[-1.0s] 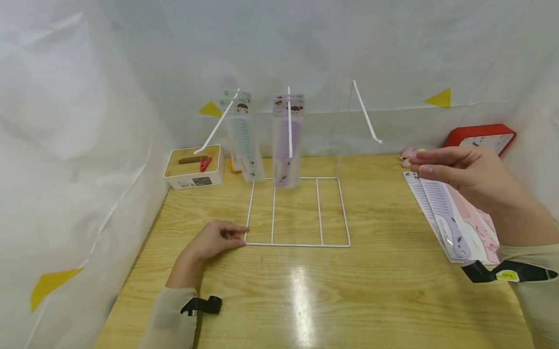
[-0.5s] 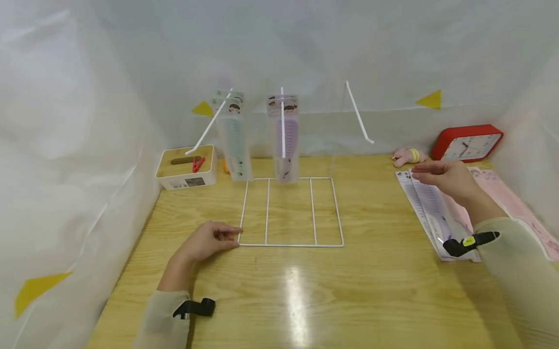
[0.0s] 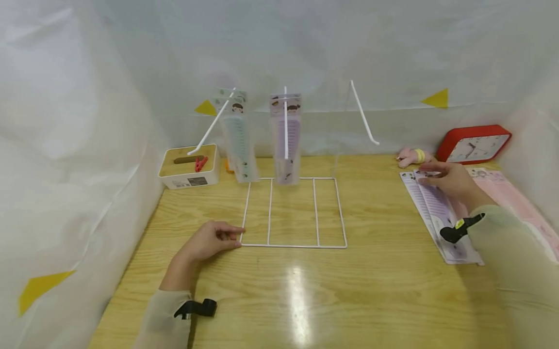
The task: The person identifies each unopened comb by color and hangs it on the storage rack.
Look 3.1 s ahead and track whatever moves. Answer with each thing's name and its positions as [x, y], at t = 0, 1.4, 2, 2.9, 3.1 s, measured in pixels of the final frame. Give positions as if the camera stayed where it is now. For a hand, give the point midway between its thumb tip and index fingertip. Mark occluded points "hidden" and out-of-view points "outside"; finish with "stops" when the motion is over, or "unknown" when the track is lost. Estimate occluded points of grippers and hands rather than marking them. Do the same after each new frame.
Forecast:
purple comb in clear packet: [442, 213] [436, 217] [419, 217] [333, 218] [317, 209]
right hand: [421, 173] [432, 165] [452, 167] [358, 177] [319, 172]

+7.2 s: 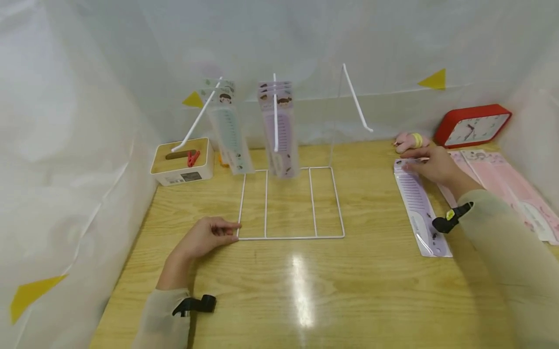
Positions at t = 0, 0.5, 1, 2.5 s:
purple comb in clear packet: [421, 207] [421, 214] [429, 226] [291, 197]
right hand: [404, 162] [410, 154] [424, 168] [285, 153]

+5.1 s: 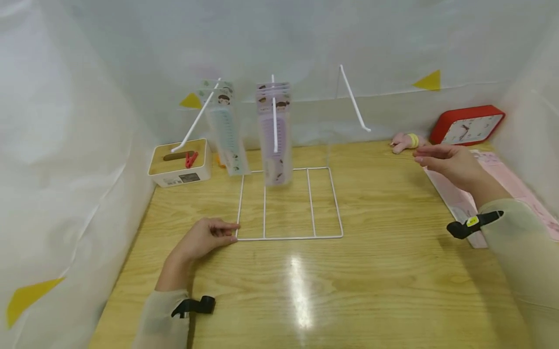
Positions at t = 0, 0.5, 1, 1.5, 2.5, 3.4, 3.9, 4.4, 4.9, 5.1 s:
pink comb in pink-topped packet: [456, 199] [452, 197] [448, 200] [444, 202] [432, 204] [375, 185] [366, 184] [359, 180] [343, 135] [338, 129]
right hand: [419, 156] [433, 164] [433, 164] [429, 166] [451, 161] [405, 147] [392, 145] [381, 139] [363, 103] [358, 95]

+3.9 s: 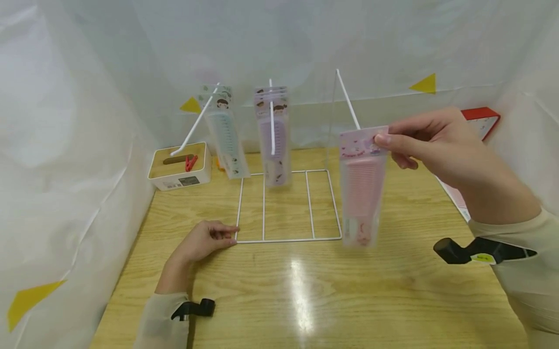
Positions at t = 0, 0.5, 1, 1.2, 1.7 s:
pink comb in pink-topped packet: [362, 186] [356, 182] [340, 137] [335, 132] [334, 123]
right hand: [387, 147] [377, 142] [360, 106] [355, 98] [351, 89]

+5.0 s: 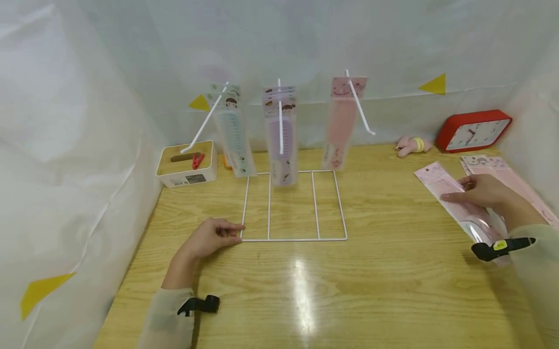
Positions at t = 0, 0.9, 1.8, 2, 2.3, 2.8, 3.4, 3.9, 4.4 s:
pink comb in pink-topped packet: [460, 206] [430, 196] [378, 191] [374, 190] [366, 177] [355, 145] [351, 129] [344, 130] [344, 130]
right hand: [451, 191] [449, 182] [399, 181] [394, 179] [382, 169] [367, 138] [366, 121] [393, 136] [440, 167]

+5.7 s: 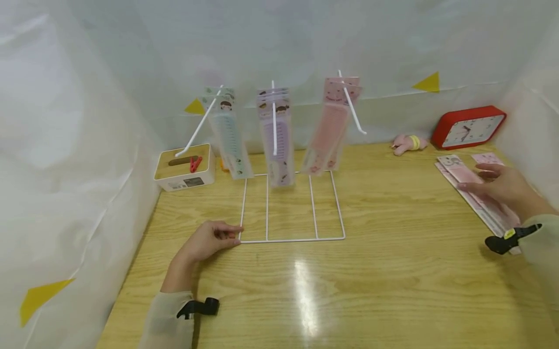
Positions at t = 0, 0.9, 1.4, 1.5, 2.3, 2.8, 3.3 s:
pink comb in clear packet: [476, 195] [480, 190] [460, 172] [452, 172] [381, 198] [371, 194] [357, 171]
right hand: [472, 175] [474, 161] [472, 155] [467, 157] [403, 182] [393, 178] [373, 160]

